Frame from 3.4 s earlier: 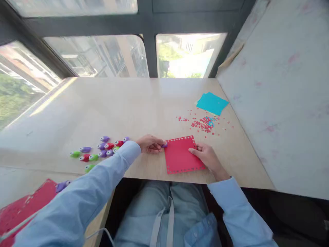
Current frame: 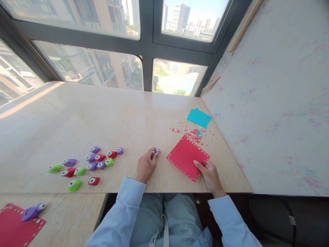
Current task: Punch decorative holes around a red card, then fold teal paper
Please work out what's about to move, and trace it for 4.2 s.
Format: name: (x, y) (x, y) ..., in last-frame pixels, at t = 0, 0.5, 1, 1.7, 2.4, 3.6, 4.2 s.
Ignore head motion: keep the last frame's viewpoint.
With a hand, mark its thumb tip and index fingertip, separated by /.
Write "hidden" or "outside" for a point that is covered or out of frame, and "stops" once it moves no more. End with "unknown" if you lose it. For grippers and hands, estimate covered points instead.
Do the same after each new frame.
red card with punched border: (188, 157) (184, 162) (181, 158) (179, 153) (181, 167) (181, 167) (175, 173)
small purple craft punch: (156, 152) (172, 152) (223, 159) (223, 153) (220, 151) stops
small purple craft punch: (120, 150) (120, 150) (120, 150) (120, 150) (120, 150) (146, 158) (148, 155)
left hand: (158, 153)/(157, 150) (173, 154)/(172, 151) (221, 160)/(219, 160) (218, 151)/(219, 154) (178, 144)/(181, 142) (149, 162)/(148, 155) (150, 157)/(150, 153)

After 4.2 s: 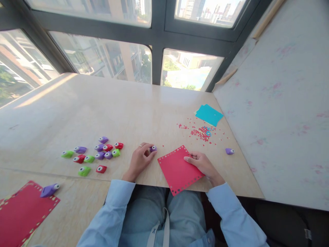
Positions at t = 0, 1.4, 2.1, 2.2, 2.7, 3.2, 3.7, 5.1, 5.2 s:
red card with punched border: (180, 169) (177, 161) stops

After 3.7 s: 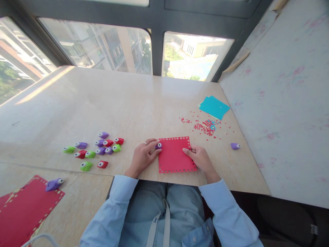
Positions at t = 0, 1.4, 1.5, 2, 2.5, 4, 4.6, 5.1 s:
left hand: (159, 149)/(160, 142) (158, 147)/(159, 143) (158, 147)/(159, 142) (158, 146)/(158, 142) (155, 144)/(154, 142) (162, 142)/(154, 149) stops

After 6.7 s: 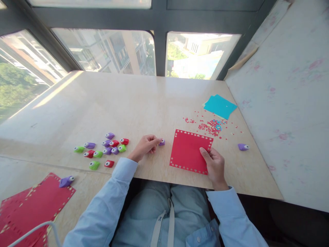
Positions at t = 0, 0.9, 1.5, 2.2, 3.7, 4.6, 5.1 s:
red card with punched border: (191, 152) (181, 159) (191, 146) (159, 166) (195, 159) hidden hidden
small purple craft punch: (161, 142) (154, 135) (154, 135) (146, 134) (166, 148) (234, 169) (241, 175)
left hand: (163, 140)/(158, 143) (156, 134)/(154, 140) (156, 134)/(155, 140) (145, 134)/(146, 137) (167, 151)/(167, 145) (238, 176)/(235, 169) (241, 178)/(239, 173)
right hand: (201, 149)/(201, 153) (188, 152)/(187, 155) (201, 147)/(201, 149) (169, 161)/(168, 160) (205, 155)/(203, 153) unknown

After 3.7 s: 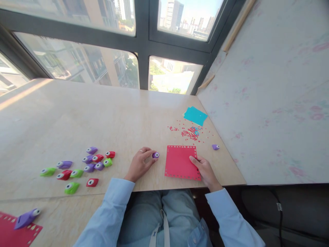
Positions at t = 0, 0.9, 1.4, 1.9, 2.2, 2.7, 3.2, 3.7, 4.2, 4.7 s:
red card with punched border: (182, 162) hidden hidden (176, 159) (183, 166) (179, 167) stops
small purple craft punch: (155, 156) (213, 165) (219, 171) (220, 153) stops
small green craft punch: (107, 162) (107, 162) (107, 162) (107, 162) (107, 162) (107, 162) (116, 162) (131, 163) (157, 157) (158, 157)
left hand: (157, 159)/(157, 153) (216, 170)/(213, 165) (218, 172)/(216, 169) (212, 152)/(209, 152) (188, 152)/(190, 151) (111, 170)/(106, 164) (115, 170)/(112, 163) (133, 164)/(133, 162) (159, 158)/(157, 157) (160, 159)/(157, 157)

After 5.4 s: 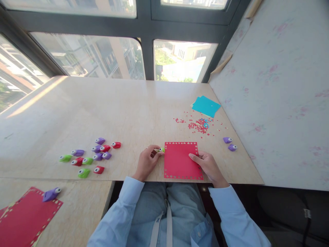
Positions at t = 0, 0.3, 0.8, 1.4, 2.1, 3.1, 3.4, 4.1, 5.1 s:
left hand: (162, 152)/(160, 150) (162, 152)/(161, 150) (163, 153)/(162, 151) (164, 153)/(162, 151) (164, 153)/(165, 152) (161, 157)/(161, 160) (160, 155)/(161, 157) (158, 152)/(158, 156) (165, 150)/(156, 155)

